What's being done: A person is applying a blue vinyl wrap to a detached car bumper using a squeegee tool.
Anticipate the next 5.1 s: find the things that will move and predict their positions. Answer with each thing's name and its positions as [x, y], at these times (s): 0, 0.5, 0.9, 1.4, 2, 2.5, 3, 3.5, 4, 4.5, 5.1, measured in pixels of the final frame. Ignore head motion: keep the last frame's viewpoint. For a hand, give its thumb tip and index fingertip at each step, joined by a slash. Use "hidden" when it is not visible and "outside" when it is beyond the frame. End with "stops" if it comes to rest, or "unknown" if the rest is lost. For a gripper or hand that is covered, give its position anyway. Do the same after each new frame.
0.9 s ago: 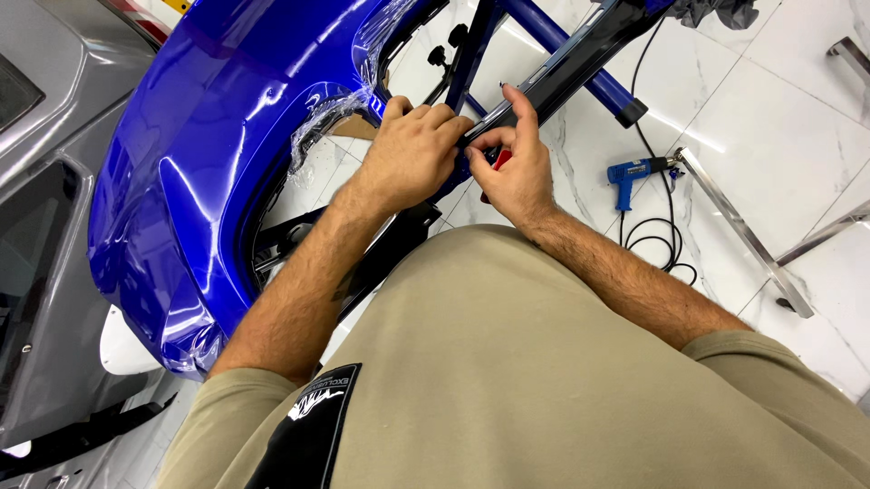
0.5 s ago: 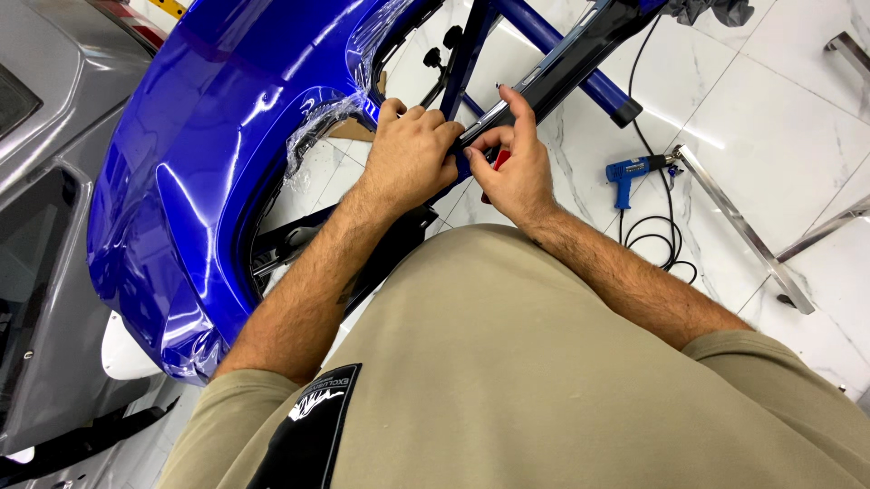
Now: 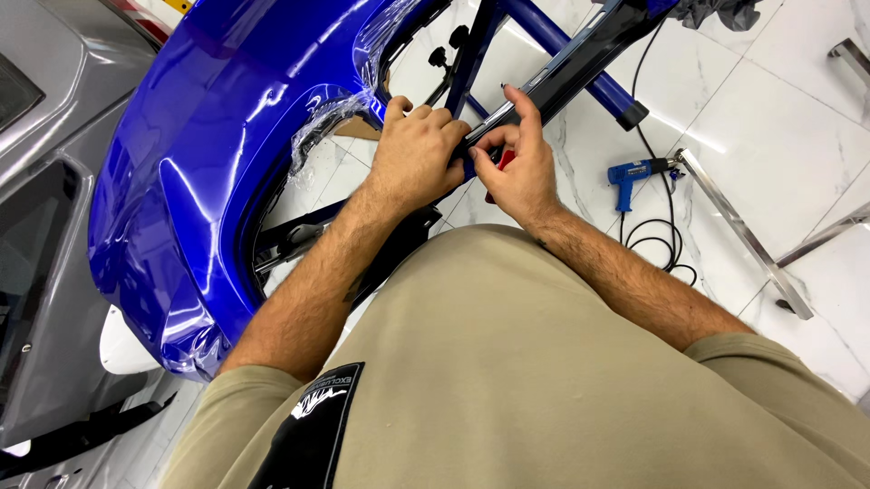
red squeegee: [504, 162] [506, 165] [509, 170] [506, 169] [514, 166] [498, 167] [499, 169] [502, 165] [543, 214] [555, 210] [613, 205]
left hand: [460, 151]/[459, 137] [466, 155]/[457, 141] [451, 164]/[462, 132] [452, 166]/[462, 134] [454, 152]/[452, 142] [447, 158]/[453, 139] [457, 152]/[449, 142] [460, 154]/[449, 141] [460, 161]/[448, 142] [456, 156]/[449, 143] [392, 205]/[378, 191]
right hand: [475, 152]/[506, 90] [478, 156]/[506, 94] [483, 167]/[513, 96] [484, 163]/[511, 91] [491, 159]/[523, 88] [474, 160]/[501, 89] [476, 163]/[506, 92] [475, 162]/[510, 87] [538, 156]/[574, 112] [546, 176]/[581, 130] [605, 210]/[617, 147]

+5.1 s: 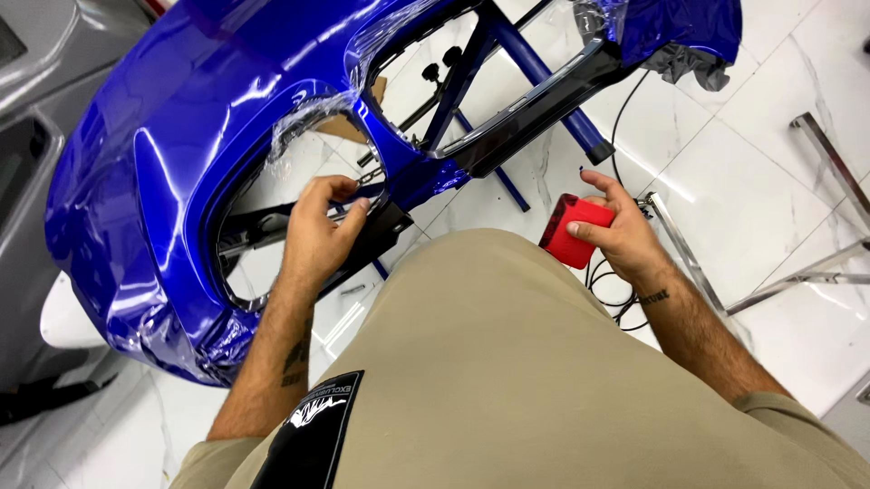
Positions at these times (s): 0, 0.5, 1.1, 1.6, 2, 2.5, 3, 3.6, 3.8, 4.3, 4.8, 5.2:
red squeegee: [576, 230] [530, 240] [539, 278] [546, 258] [556, 247] [564, 248] [555, 250] [557, 244] [557, 241] [557, 224] [569, 216] [517, 242]
left hand: [365, 201]/[353, 186] [396, 206]/[365, 193] [441, 239]/[425, 174] [430, 236]/[441, 168] [432, 232]/[446, 168] [424, 237]/[447, 179] [439, 227]/[445, 173] [429, 219]/[439, 179] [424, 225]/[433, 185] [430, 167]/[422, 161] [422, 173]/[417, 122] [394, 205]/[402, 189]
right hand: [568, 234]/[586, 176] [521, 249]/[549, 189] [535, 278]/[579, 234] [536, 264]/[585, 213] [545, 254]/[591, 199] [553, 252]/[603, 198] [544, 256]/[591, 203] [545, 250]/[590, 191] [550, 250]/[592, 192] [551, 222]/[578, 166] [570, 226]/[569, 195] [522, 260]/[515, 184]

